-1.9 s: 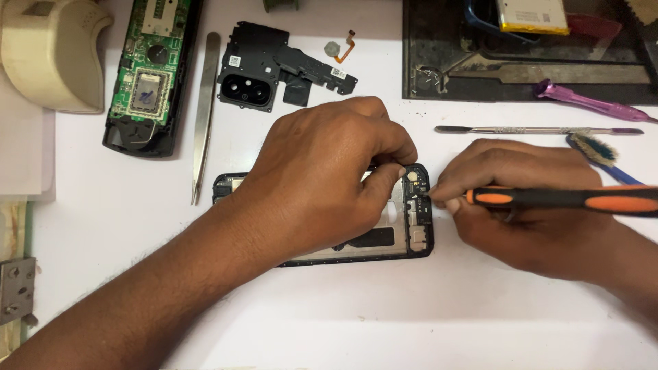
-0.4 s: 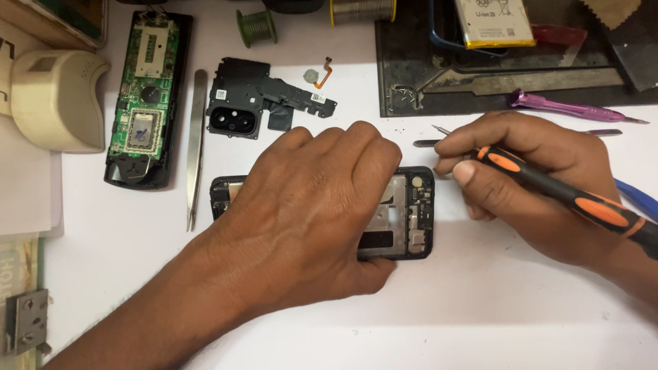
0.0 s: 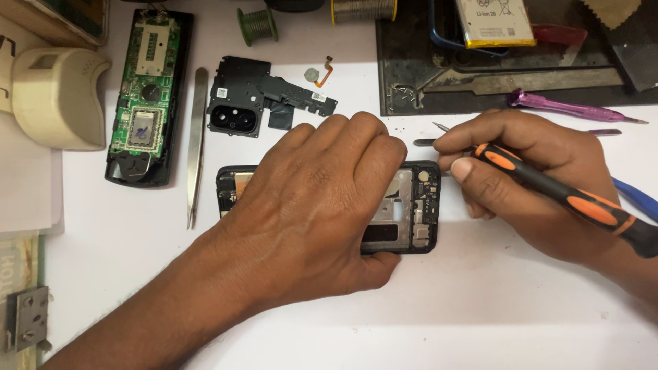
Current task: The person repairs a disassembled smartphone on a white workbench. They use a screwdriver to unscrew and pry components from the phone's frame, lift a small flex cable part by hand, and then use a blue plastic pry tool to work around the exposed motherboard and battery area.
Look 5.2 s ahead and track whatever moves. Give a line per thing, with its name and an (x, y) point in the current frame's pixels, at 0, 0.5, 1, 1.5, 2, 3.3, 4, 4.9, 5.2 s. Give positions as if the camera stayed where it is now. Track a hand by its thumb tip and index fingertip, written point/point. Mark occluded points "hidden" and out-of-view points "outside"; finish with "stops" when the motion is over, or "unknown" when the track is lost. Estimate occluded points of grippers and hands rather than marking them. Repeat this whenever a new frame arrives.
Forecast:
opened smartphone frame: (327, 210) (340, 206) (349, 209) stops
orange and black screwdriver: (560, 191) (555, 185) (553, 185) (554, 183) (558, 180) outside (619, 17) outside outside
double-ended metal spudger: (518, 137) (518, 137) (518, 137) (518, 137) (518, 137) (518, 137) (518, 137) (518, 137) (496, 126)
left hand: (385, 252)/(391, 165) (394, 249)/(404, 155) (413, 192)/(383, 119) (313, 74)/(312, 109) (304, 78)/(315, 100) (289, 96)/(308, 105) (317, 96)/(318, 102) (309, 111)/(304, 109) (334, 123)/(326, 110)
right hand: (463, 168)/(446, 151) (467, 157)/(452, 133) (468, 156)/(452, 134) (481, 155)/(459, 131) (481, 152)/(461, 129) (572, 108)/(533, 146) (620, 57)/(609, 37) (519, 162)/(512, 139) (494, 137)/(491, 115)

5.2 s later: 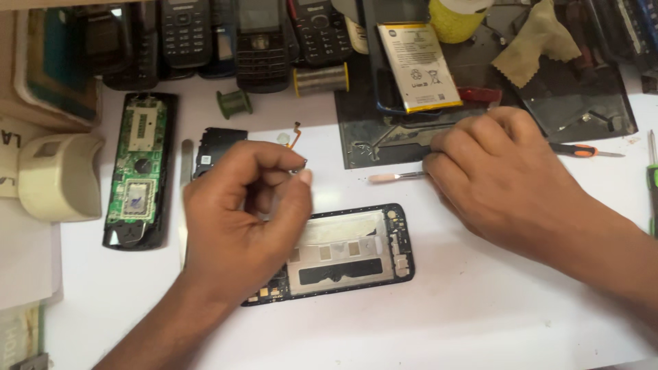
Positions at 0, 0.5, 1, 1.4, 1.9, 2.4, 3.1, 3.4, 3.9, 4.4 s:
double-ended metal spudger: (437, 174) (447, 201) (453, 209) (443, 216) (424, 216) (409, 177) (410, 180) (415, 180) (403, 185) (390, 225)
left hand: (305, 179)/(297, 168) (363, 221)/(366, 224) (369, 239)/(381, 221) (373, 242)/(385, 232) (373, 229)/(377, 225) (313, 170)/(327, 198) (314, 178)/(331, 193) (312, 176)/(333, 177) (323, 192)/(334, 179) (326, 218)/(329, 188)
right hand: (443, 176)/(437, 159) (439, 203)/(436, 191) (436, 209)/(445, 204) (432, 216)/(440, 206) (428, 221)/(431, 202) (452, 180)/(463, 161) (442, 184)/(444, 164) (440, 185)/(461, 166) (440, 192)/(460, 176) (405, 243)/(406, 223)

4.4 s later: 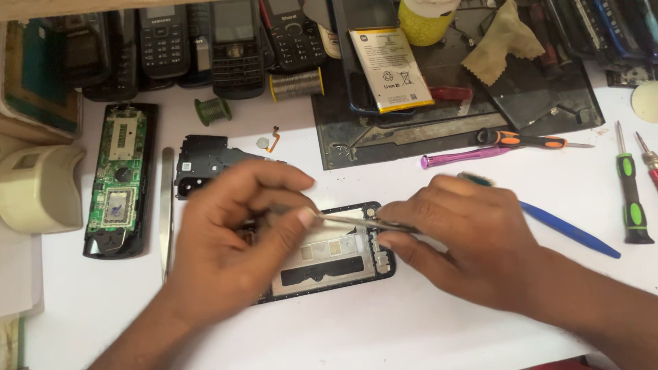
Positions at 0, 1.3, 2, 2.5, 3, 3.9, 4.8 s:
opened smartphone frame: (305, 254) (305, 254) (336, 241) (354, 240) (355, 206) (367, 213) (365, 228)
double-ended metal spudger: (370, 223) (500, 180) (494, 182) stops
left hand: (307, 218)/(309, 189) (343, 281)/(324, 196) (302, 178)/(289, 149) (260, 162)/(258, 148) (277, 173)/(307, 176) (287, 207)/(316, 159) (295, 212)/(313, 175)
right hand: (388, 242)/(388, 222) (510, 192)/(508, 175) (393, 262)/(375, 186) (404, 278)/(381, 192) (416, 256)/(419, 159) (432, 186)/(421, 179) (429, 203)/(417, 194)

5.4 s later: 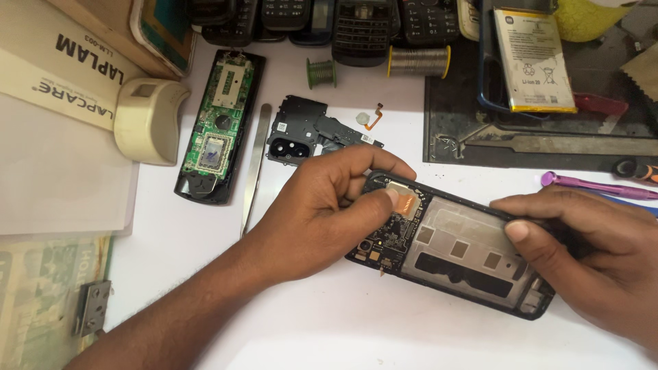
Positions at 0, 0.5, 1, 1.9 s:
opened smartphone frame: (456, 245) (447, 246) (417, 262) (428, 249)
left hand: (395, 200)/(408, 185) (388, 186)/(402, 170) (368, 175)/(390, 177) (378, 156)/(400, 180)
right hand: (518, 233)/(498, 221) (505, 242)/(494, 218) (516, 228)/(508, 216) (593, 214)/(599, 186)

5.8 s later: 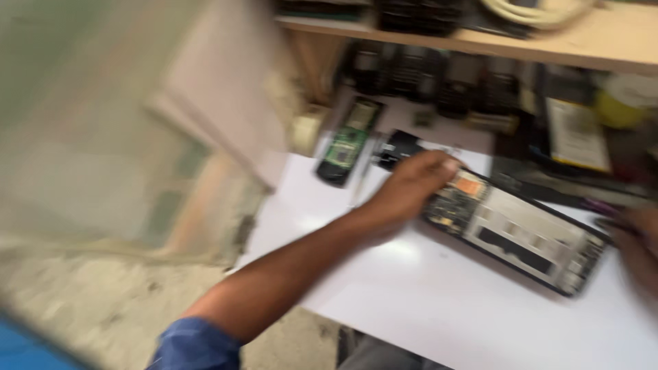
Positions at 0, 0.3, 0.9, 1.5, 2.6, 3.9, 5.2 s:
opened smartphone frame: (513, 228) (519, 237) (518, 234) (522, 234) (507, 256) stops
blue toothbrush: hidden (612, 236) (639, 242) outside (579, 275) (589, 269) (583, 265)
left hand: (454, 164)/(466, 170) (452, 173)/(464, 183) (450, 174)/(471, 190) (452, 177)/(477, 190) (457, 206)/(476, 216) (457, 207)/(475, 213) (456, 205)/(474, 205)
right hand: (613, 240)/(618, 230) (630, 261)/(633, 242) (632, 252)/(633, 231) outside (541, 287)/(503, 252) (547, 278)/(509, 245) (537, 272)/(501, 245)

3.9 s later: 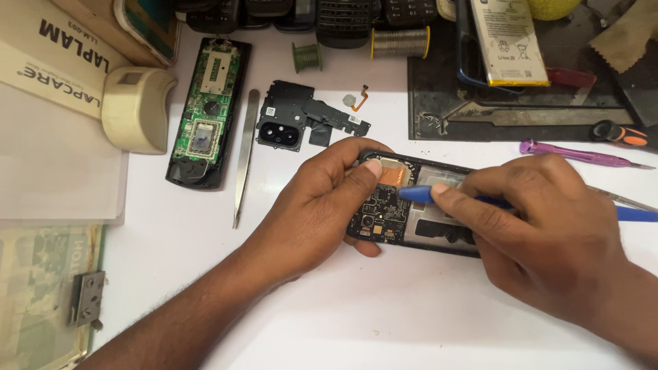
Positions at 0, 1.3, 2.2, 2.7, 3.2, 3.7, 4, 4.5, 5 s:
opened smartphone frame: (440, 209) (438, 207) (451, 209) (456, 221) (460, 229) (460, 231) (462, 230) (465, 226) (450, 199)
blue toothbrush: (524, 203) (518, 200) (510, 209) (498, 217) (497, 220) (501, 222) (509, 211) (498, 233) (523, 195)
left hand: (370, 165)/(395, 163) (368, 164)/(392, 154) (390, 260)/(401, 157) (390, 267)/(408, 164) (394, 276)/(412, 177) (391, 275)/(412, 176) (396, 273)/(418, 175) (395, 274)/(414, 173) (383, 252)/(400, 134)
right hand: (482, 219)/(438, 197) (471, 215)/(429, 198) (473, 225)/(430, 200) (460, 233)/(416, 215) (462, 233)/(418, 217) (462, 239)/(420, 224) (467, 218)/(427, 202) (458, 251)/(417, 239) (494, 205)/(470, 176)

